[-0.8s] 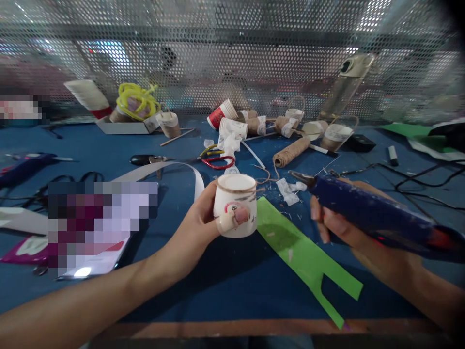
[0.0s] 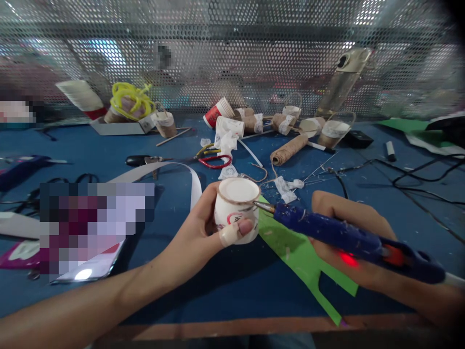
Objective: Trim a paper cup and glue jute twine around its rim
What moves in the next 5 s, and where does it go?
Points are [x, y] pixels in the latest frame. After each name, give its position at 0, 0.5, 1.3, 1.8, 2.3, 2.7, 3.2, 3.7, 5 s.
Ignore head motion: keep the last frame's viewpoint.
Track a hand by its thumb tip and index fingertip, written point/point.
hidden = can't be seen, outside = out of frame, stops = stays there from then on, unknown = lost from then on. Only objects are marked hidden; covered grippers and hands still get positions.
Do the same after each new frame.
white printed paper cup: [237, 210] [236, 210] [239, 219] stops
blue hot glue gun: [352, 238] [353, 240] [350, 249] [348, 240] [351, 248] [352, 241] [355, 245] [352, 236] [341, 219]
left hand: [253, 222]/[244, 193] [253, 223]/[243, 191] [252, 227]/[250, 200] [251, 222]/[245, 197] [250, 224]/[253, 203] [242, 222]/[250, 198] [243, 225]/[250, 193] [243, 221]/[249, 196] [242, 221]/[248, 198]
right hand: [309, 236]/[335, 242] [311, 234]/[336, 240] [307, 242]/[340, 247] [307, 238]/[340, 244] [309, 241]/[341, 248] [313, 236]/[339, 244] [311, 240]/[338, 247] [316, 234]/[336, 244] [310, 226]/[321, 233]

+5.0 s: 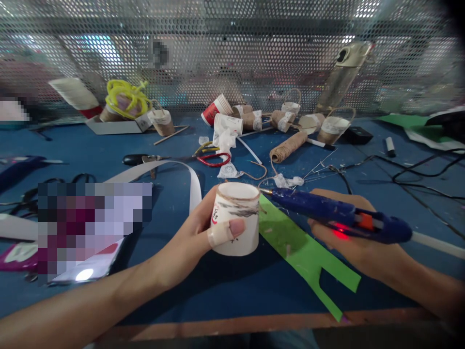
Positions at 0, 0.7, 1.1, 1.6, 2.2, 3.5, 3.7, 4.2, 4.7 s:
white printed paper cup: [236, 219] [248, 223] [247, 222] [247, 219] [250, 226] [255, 237] [257, 238] [256, 239] [255, 234]
blue hot glue gun: [341, 215] [334, 214] [333, 218] [356, 220] [350, 212] [339, 212] [338, 208] [337, 205] [343, 205]
left hand: [241, 219]/[247, 195] [262, 226]/[259, 203] [266, 227]/[258, 204] [266, 227]/[256, 203] [269, 235]/[260, 209] [272, 250]/[273, 218] [268, 247]/[274, 216] [267, 242]/[272, 213] [257, 228]/[269, 205]
right hand: [310, 223]/[322, 230] [280, 238]/[289, 211] [279, 245]/[288, 216] [286, 227]/[297, 222] [287, 217]/[296, 213] [283, 222]/[296, 214] [283, 220]/[295, 214] [284, 217]/[294, 212] [289, 214]/[295, 208]

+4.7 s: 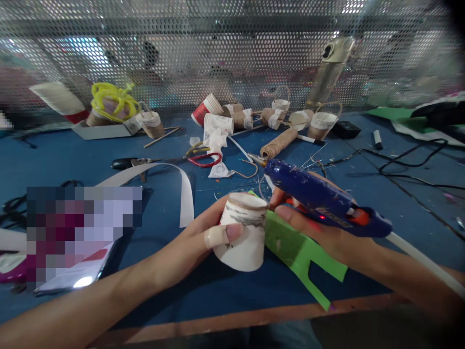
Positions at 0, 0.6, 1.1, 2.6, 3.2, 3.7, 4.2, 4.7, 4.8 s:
white printed paper cup: [242, 232] [236, 226] [233, 227] [233, 226] [231, 223] [224, 216] [224, 215] [223, 209] [222, 209]
blue hot glue gun: [325, 199] [325, 200] [323, 201] [327, 201] [341, 209] [333, 235] [336, 229] [332, 233] [332, 233]
left hand: [242, 226]/[257, 203] [235, 215]/[254, 199] [231, 210]/[253, 200] [233, 212]/[252, 199] [227, 203]/[251, 195] [222, 199]/[241, 189] [220, 203]/[237, 188] [227, 211]/[228, 187] [227, 210]/[228, 186]
right hand: [275, 210]/[281, 204] [285, 211]/[295, 212] [281, 208]/[288, 205] [281, 208]/[291, 211] [286, 226]/[292, 222] [286, 245]/[300, 236] [290, 231]/[310, 232] [294, 230]/[316, 231] [293, 230]/[317, 231]

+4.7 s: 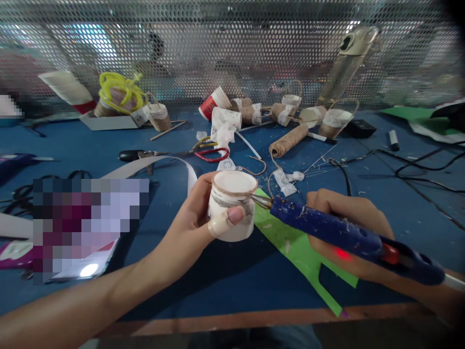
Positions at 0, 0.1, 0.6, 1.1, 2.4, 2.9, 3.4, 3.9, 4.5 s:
white printed paper cup: [232, 206] [232, 206] [232, 207] [231, 208] [250, 227] [253, 232] [255, 271] [262, 283] [242, 229]
blue hot glue gun: [349, 237] [349, 237] [354, 229] [351, 216] [333, 191] [330, 201] [288, 173] [265, 158] [316, 165]
left hand: [238, 208]/[239, 183] [237, 207]/[239, 181] [228, 201]/[240, 183] [227, 197]/[242, 181] [248, 217]/[260, 201] [253, 225]/[267, 206] [254, 262]/[291, 234] [265, 278]/[301, 251] [239, 200]/[268, 201]
right hand: [305, 231]/[331, 233] [304, 231]/[332, 234] [306, 228]/[337, 229] [312, 222]/[330, 228] [284, 212]/[291, 209] [288, 212]/[295, 205] unknown

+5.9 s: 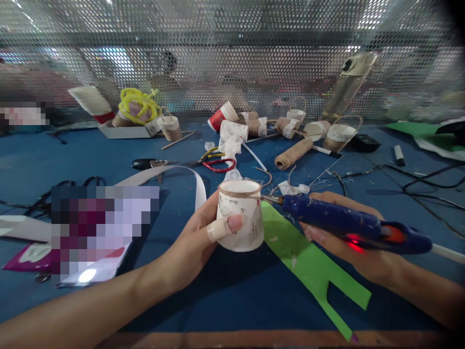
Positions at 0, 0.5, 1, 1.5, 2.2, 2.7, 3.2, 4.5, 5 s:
blue hot glue gun: [350, 222] [356, 237] [357, 241] [358, 253] [357, 246] [358, 259] [354, 245] [353, 248] [351, 237]
left hand: [239, 214]/[251, 192] [244, 220]/[248, 192] [248, 220]/[248, 191] [256, 225]/[253, 192] [253, 225]/[253, 195] [259, 229]/[256, 201] [244, 222]/[245, 196] [247, 218]/[251, 198] [244, 215]/[250, 197]
right hand: [305, 228]/[319, 235] [311, 237]/[326, 243] [312, 238]/[333, 243] [311, 244]/[341, 250] [314, 244]/[337, 245] [316, 240]/[344, 250] [314, 243]/[336, 248] [311, 247]/[338, 251] [316, 238]/[329, 247]

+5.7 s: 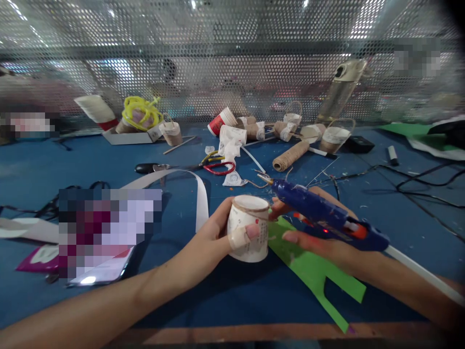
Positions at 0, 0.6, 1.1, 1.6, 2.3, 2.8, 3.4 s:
white printed paper cup: [248, 229] [247, 229] [250, 235] [254, 240] [257, 236] [245, 226] [238, 213]
blue hot glue gun: [328, 214] [343, 210] [333, 205] [327, 206] [325, 208] [322, 195] [347, 226]
spool of jute twine: [291, 156] [291, 156] [291, 156] [291, 156] [291, 156] [294, 154] [281, 161]
left hand: [261, 225]/[260, 208] [262, 226]/[259, 210] [260, 230]/[263, 214] [263, 237]/[267, 217] [268, 237]/[268, 213] [243, 213]/[262, 203] [240, 207]/[252, 192]
right hand: [283, 236]/[283, 208] [289, 222]/[295, 219] [284, 222]/[291, 220] [283, 218]/[289, 223] [281, 222]/[288, 212] [288, 203]/[294, 199] [301, 238]/[312, 229]

